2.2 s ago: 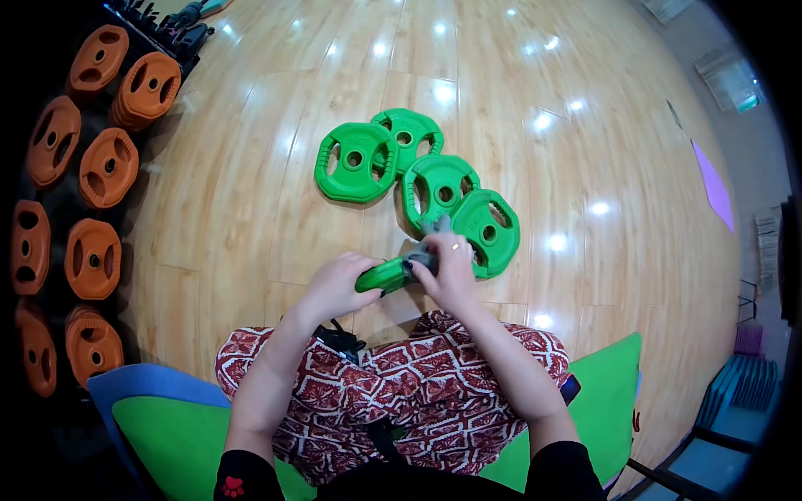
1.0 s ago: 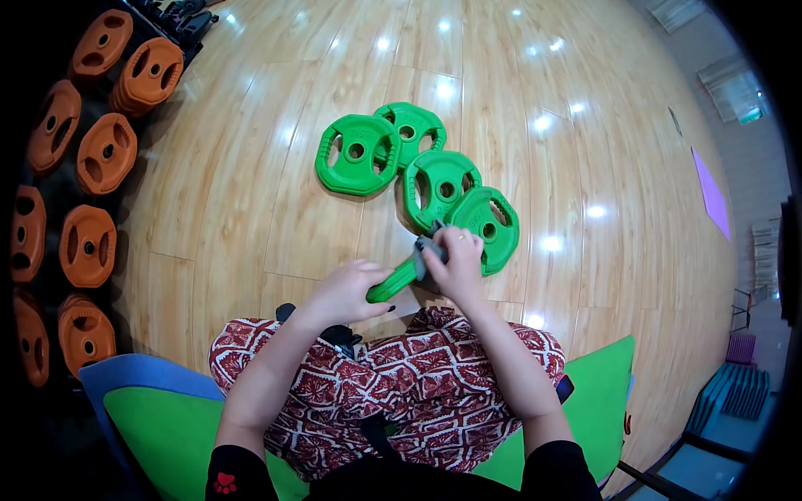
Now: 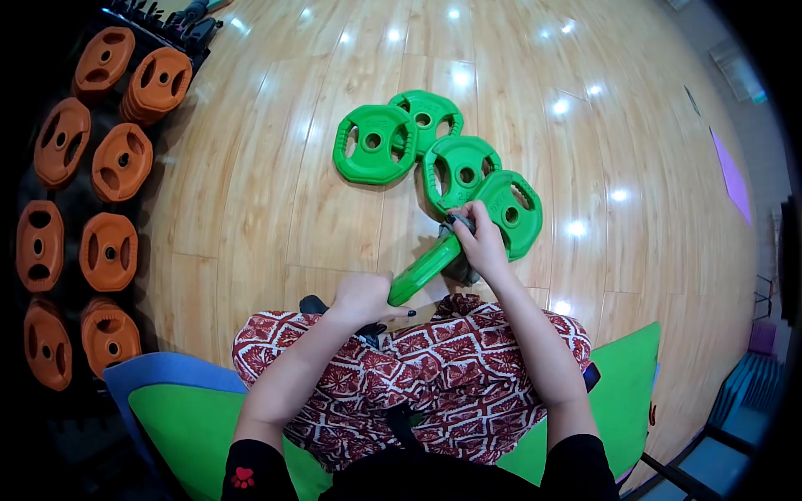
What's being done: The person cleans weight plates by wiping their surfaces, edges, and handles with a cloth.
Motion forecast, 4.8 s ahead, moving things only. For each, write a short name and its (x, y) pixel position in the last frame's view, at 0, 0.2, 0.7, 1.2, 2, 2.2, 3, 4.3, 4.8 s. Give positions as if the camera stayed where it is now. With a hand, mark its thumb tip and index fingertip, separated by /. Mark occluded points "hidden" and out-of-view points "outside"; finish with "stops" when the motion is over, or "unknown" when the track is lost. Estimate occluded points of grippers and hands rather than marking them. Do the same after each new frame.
grey cleaning cloth: (459, 248) (457, 245) (463, 246) (443, 272) (450, 274) (455, 231) (453, 277) (481, 243) (479, 249)
left hand: (407, 316)/(384, 286) (406, 310)/(386, 295) (402, 302)/(379, 291) (427, 295)/(399, 282) (411, 301)/(387, 286) (414, 309)/(390, 291) (417, 306)/(397, 287) (412, 306)/(395, 292) (408, 302)/(393, 290)
right hand: (454, 223)/(462, 216) (452, 227)/(459, 219) (476, 210)/(484, 207) (427, 249)/(435, 238) (446, 225)/(456, 230) (433, 248)/(445, 252) (453, 229)/(459, 224) (434, 257)/(437, 251) (436, 249)/(437, 245)

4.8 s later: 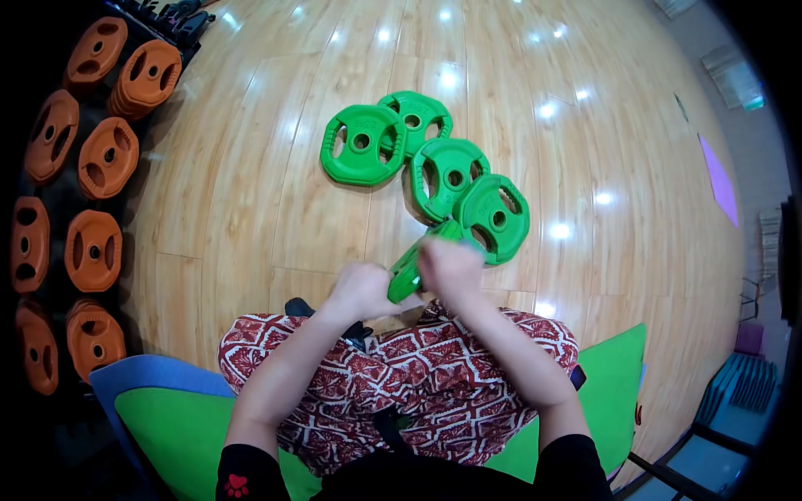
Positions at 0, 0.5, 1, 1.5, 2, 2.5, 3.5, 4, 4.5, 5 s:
green weight plate: (414, 264) (420, 256) (415, 265) (424, 253) (419, 261) (408, 255) (411, 259) (420, 252) stops
grey cleaning cloth: (468, 253) (465, 259) (462, 256) (459, 254) (443, 270) (430, 273) (418, 304) (458, 249) stops
right hand: (424, 252)/(426, 249) (413, 264)/(415, 263) (428, 250)/(431, 245) (407, 273)/(411, 269) (456, 212)/(459, 203) (437, 222)/(437, 212) (420, 254)/(416, 244) (415, 260)/(415, 254) (411, 269)/(409, 263) (409, 265)/(411, 259)

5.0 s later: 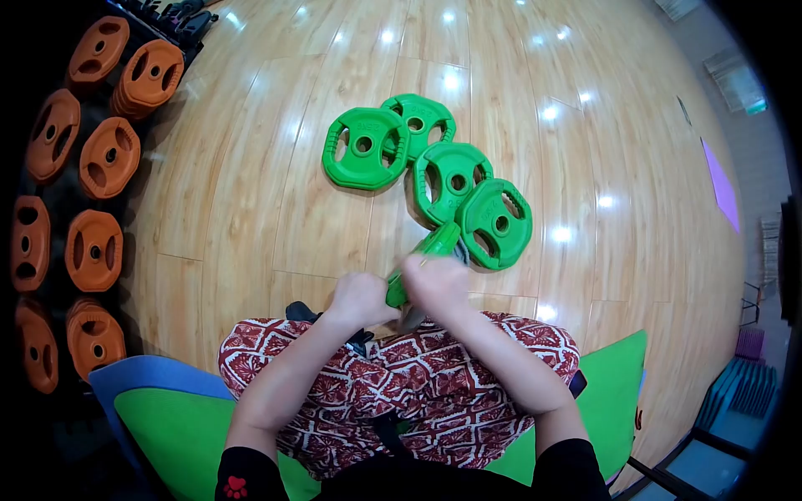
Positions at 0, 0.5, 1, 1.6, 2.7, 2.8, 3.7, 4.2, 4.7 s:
green weight plate: (425, 253) (425, 252) (414, 270) (401, 274) (411, 280) (419, 279) (410, 283) (419, 276) (423, 277)
grey cleaning cloth: (460, 253) (461, 253) (433, 287) (421, 295) (419, 244) (429, 292) (413, 257) (433, 289) (434, 293)
left hand: (405, 310)/(379, 299) (401, 315)/(376, 302) (401, 314)/(377, 300) (407, 292)/(382, 283) (408, 313)/(387, 301) (409, 314)/(388, 300) (397, 313)/(379, 299) (400, 309)/(382, 296) (412, 313)/(388, 297)
right hand: (411, 271)/(413, 265) (410, 269)/(409, 264) (433, 243)/(429, 233) (416, 255)/(415, 237) (416, 261)/(410, 247) (434, 239)/(430, 225) (423, 251)/(422, 239) (441, 234)/(438, 225) (444, 230)/(442, 217)

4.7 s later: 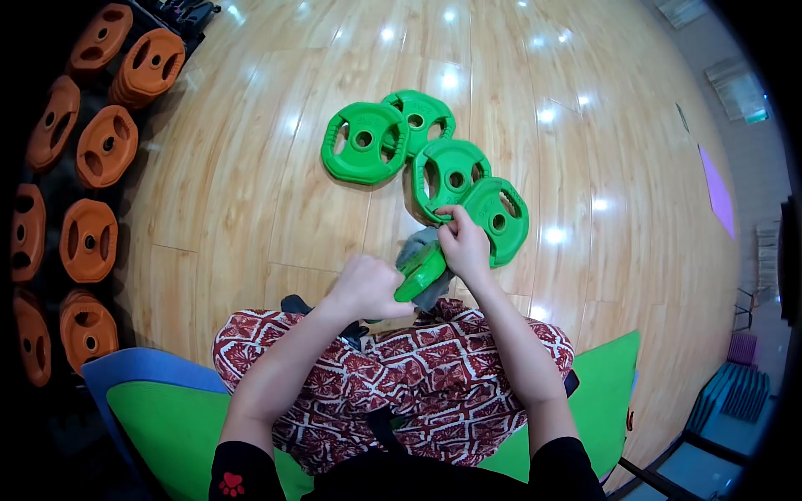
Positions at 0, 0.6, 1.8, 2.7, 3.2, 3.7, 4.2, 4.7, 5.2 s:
green weight plate: (421, 272) (416, 271) (415, 274) (412, 267) (414, 265) (413, 267) (427, 247) (428, 249) (411, 268)
grey cleaning cloth: (431, 288) (428, 286) (408, 257) (431, 286) (432, 285) (432, 288) (413, 242) stops
left hand: (409, 307)/(385, 291) (408, 307)/(384, 291) (406, 323)/(378, 308) (397, 318)/(373, 299) (396, 316)/(370, 299) (397, 318)/(372, 298) (409, 296)/(388, 283) (407, 303)/(387, 283) (406, 306)/(386, 285)
right hand: (442, 225)/(441, 213) (435, 235)/(432, 226) (431, 231)/(433, 218) (430, 239)/(428, 223) (441, 226)/(437, 213) (432, 234)/(432, 222) (405, 268)/(400, 256) (401, 269)/(391, 258) (411, 256)/(407, 246)

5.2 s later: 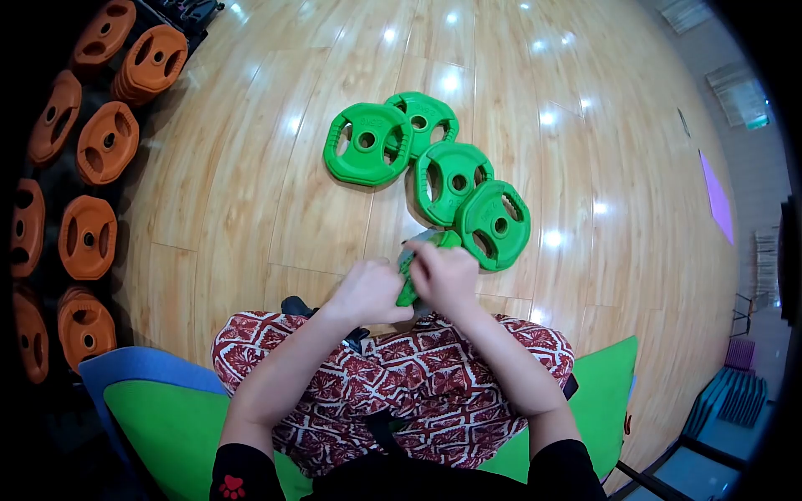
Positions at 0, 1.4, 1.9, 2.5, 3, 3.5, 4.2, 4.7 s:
grey cleaning cloth: (415, 245) (447, 285) (447, 285) (448, 283) (454, 289) (434, 296) stops
left hand: (408, 310)/(388, 289) (405, 304)/(399, 283) (395, 296)/(388, 278) (401, 303)/(394, 274) (398, 311)/(377, 294) (399, 302)/(375, 290) (401, 314)/(387, 294) (400, 309)/(385, 288)
right hand: (414, 260)/(410, 249) (464, 229)/(469, 224) (457, 228)/(465, 223) (463, 223)/(471, 219) (453, 232)/(456, 224) (437, 234)/(438, 221) stops

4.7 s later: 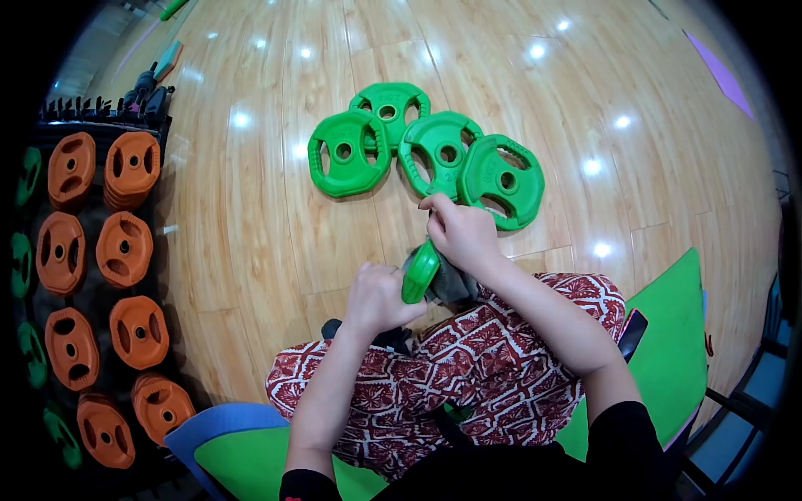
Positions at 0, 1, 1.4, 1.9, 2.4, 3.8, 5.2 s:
green weight plate: (420, 271) (426, 275) (421, 282) (428, 269) (418, 251) (410, 241) (420, 275)
grey cleaning cloth: (451, 283) (454, 285) (411, 265) (454, 276) (490, 219) (434, 257) (467, 238)
left hand: (421, 303)/(400, 288) (426, 306)/(403, 293) (424, 311)/(402, 299) (420, 306)/(398, 294) (405, 282)/(383, 275) (420, 288)/(398, 280) (435, 312)/(412, 294)
right hand: (431, 216)/(426, 207) (434, 221)/(429, 210) (419, 251)/(417, 239) (446, 210)/(447, 194) (543, 145)/(550, 141) (429, 224)/(423, 206) (426, 265)/(408, 255)

